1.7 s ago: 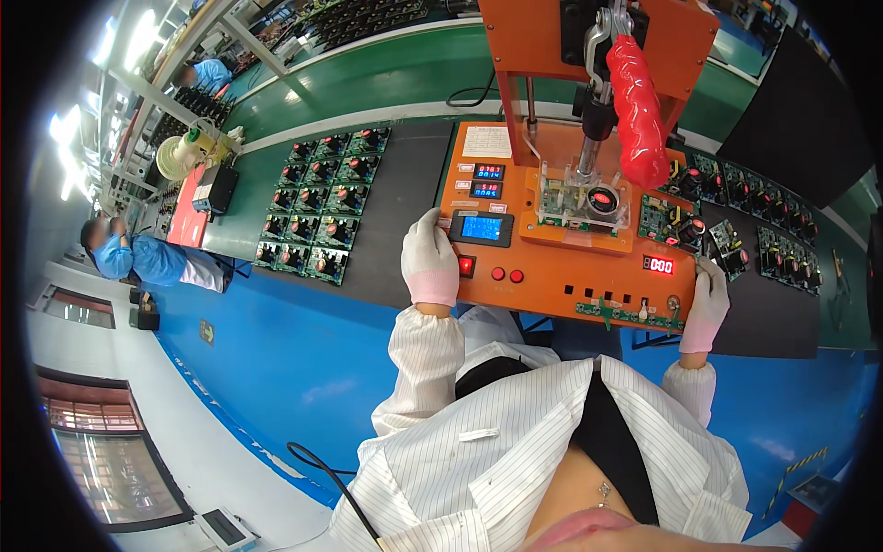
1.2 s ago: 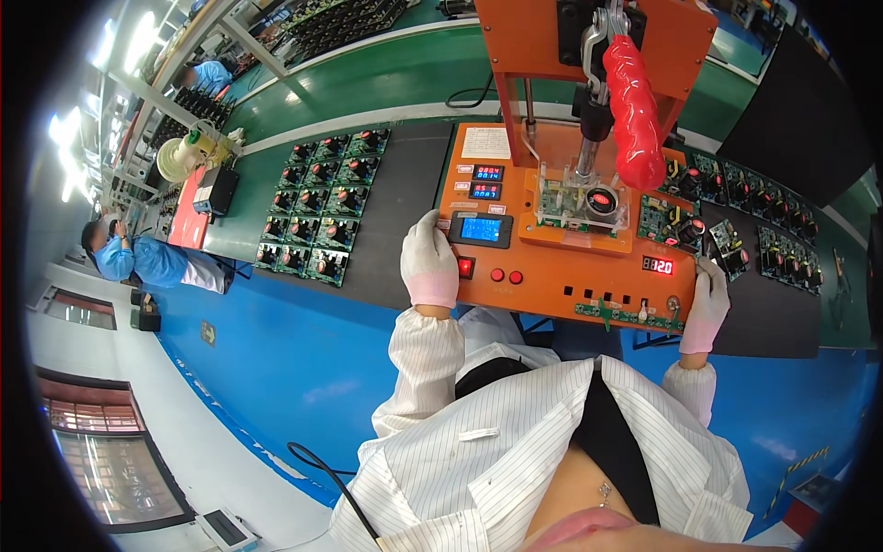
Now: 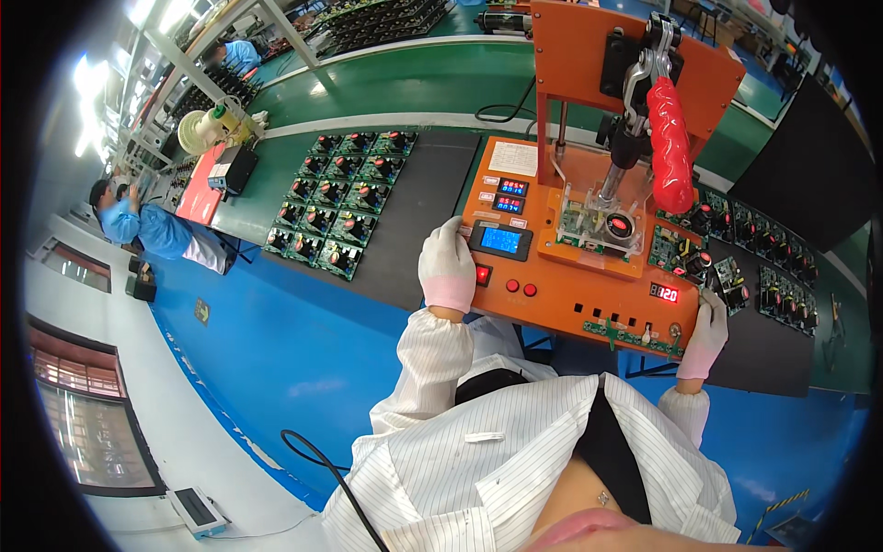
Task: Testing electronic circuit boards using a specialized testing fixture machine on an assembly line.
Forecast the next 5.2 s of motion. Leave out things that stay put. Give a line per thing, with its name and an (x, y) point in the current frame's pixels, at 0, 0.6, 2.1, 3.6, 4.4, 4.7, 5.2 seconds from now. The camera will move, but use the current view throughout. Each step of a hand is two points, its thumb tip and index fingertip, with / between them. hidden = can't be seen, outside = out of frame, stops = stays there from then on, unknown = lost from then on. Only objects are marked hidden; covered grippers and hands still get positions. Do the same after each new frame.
right hand: (708, 305)/(704, 294) (750, 251)/(761, 217) (659, 198)/(658, 137) unknown

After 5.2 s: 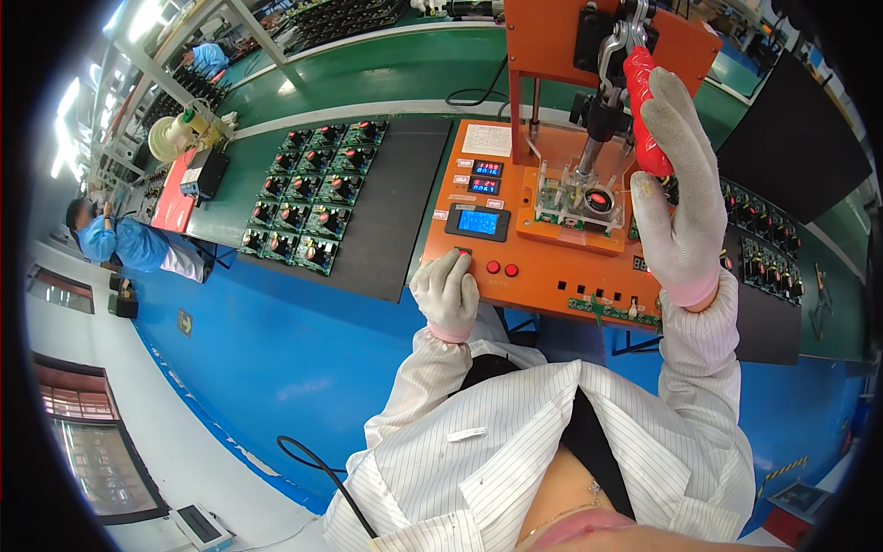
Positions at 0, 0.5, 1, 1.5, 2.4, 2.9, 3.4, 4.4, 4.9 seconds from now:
green circuit board with capacitor: (579, 203) (579, 203) (579, 203) (579, 203) (507, 217) (391, 203) stops
green circuit board with capacitor: hidden hidden hidden (662, 228) (656, 217) (580, 209) (578, 208) stops
left hand: (465, 273)/(465, 257) (462, 274)/(466, 257) (471, 271)/(470, 252) (530, 288)/(528, 269) (510, 221)/(489, 200) (396, 202)/(378, 194) (402, 216)/(397, 208) (470, 284)/(469, 266) (594, 330)/(611, 307)
right hand: (639, 168)/(637, 103) (638, 167)/(637, 103) (626, 123)/(637, 87) outside (675, 231)/(677, 210) (602, 211)/(607, 181) (597, 215)/(598, 189) (663, 62)/outside (695, 223)/(696, 186)

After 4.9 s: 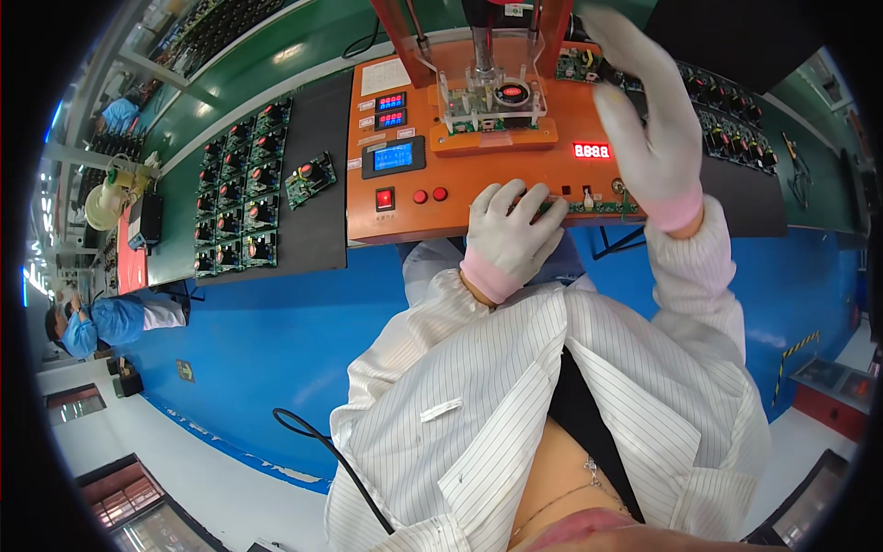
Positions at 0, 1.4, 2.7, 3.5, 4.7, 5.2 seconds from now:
green circuit board with capacitor: (658, 173) (658, 173) (658, 173) (658, 173) (641, 133) (634, 121)
left hand: (551, 234)/(561, 204) (539, 217)/(529, 170) (530, 222)/(529, 174) (525, 222)/(536, 205) stops
right hand: (615, 74)/(596, 28) (646, 203)/(644, 180) (642, 224)/(641, 197) (649, 221)/(649, 197) (649, 166)/(665, 138) (643, 155)/(658, 127)

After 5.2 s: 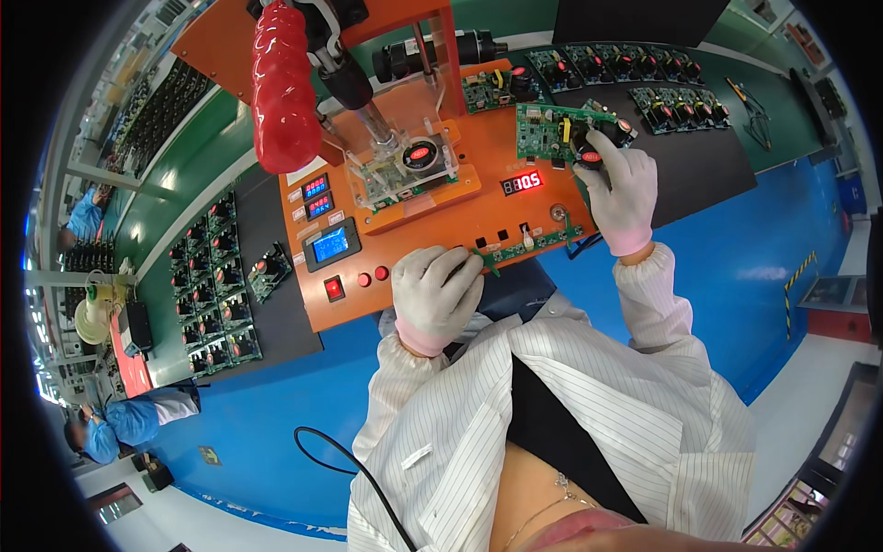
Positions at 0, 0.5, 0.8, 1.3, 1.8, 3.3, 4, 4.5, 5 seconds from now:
green circuit board with capacitor: (269, 272) (269, 272) (269, 272) (270, 274) (275, 217) (262, 184) stops
green circuit board with capacitor: (561, 137) (541, 128) (512, 146) (511, 137) stops
left hand: (474, 277)/(477, 261) (473, 277)/(476, 261) (473, 282)/(475, 262) (270, 287)/(259, 291) (280, 211)/(264, 216) (268, 176)/(253, 179) stops
right hand: (580, 169)/(588, 135) (569, 150)/(572, 117) (546, 152)/(543, 121) (548, 128)/(552, 103) (595, 151)/(589, 138) (602, 154)/(595, 144) (596, 151)/(585, 140) stops

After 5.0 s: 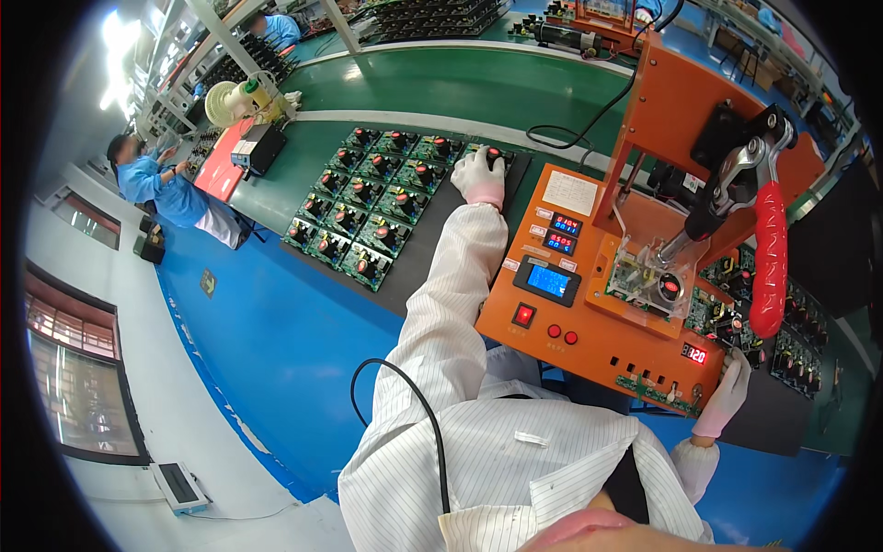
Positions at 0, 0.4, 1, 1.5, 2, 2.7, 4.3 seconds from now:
left hand: (500, 160)/(484, 147) (500, 160)/(483, 147) (500, 160)/(482, 147) (428, 156)/(422, 148) (495, 242)/(497, 224) (504, 261)/(504, 245) unknown

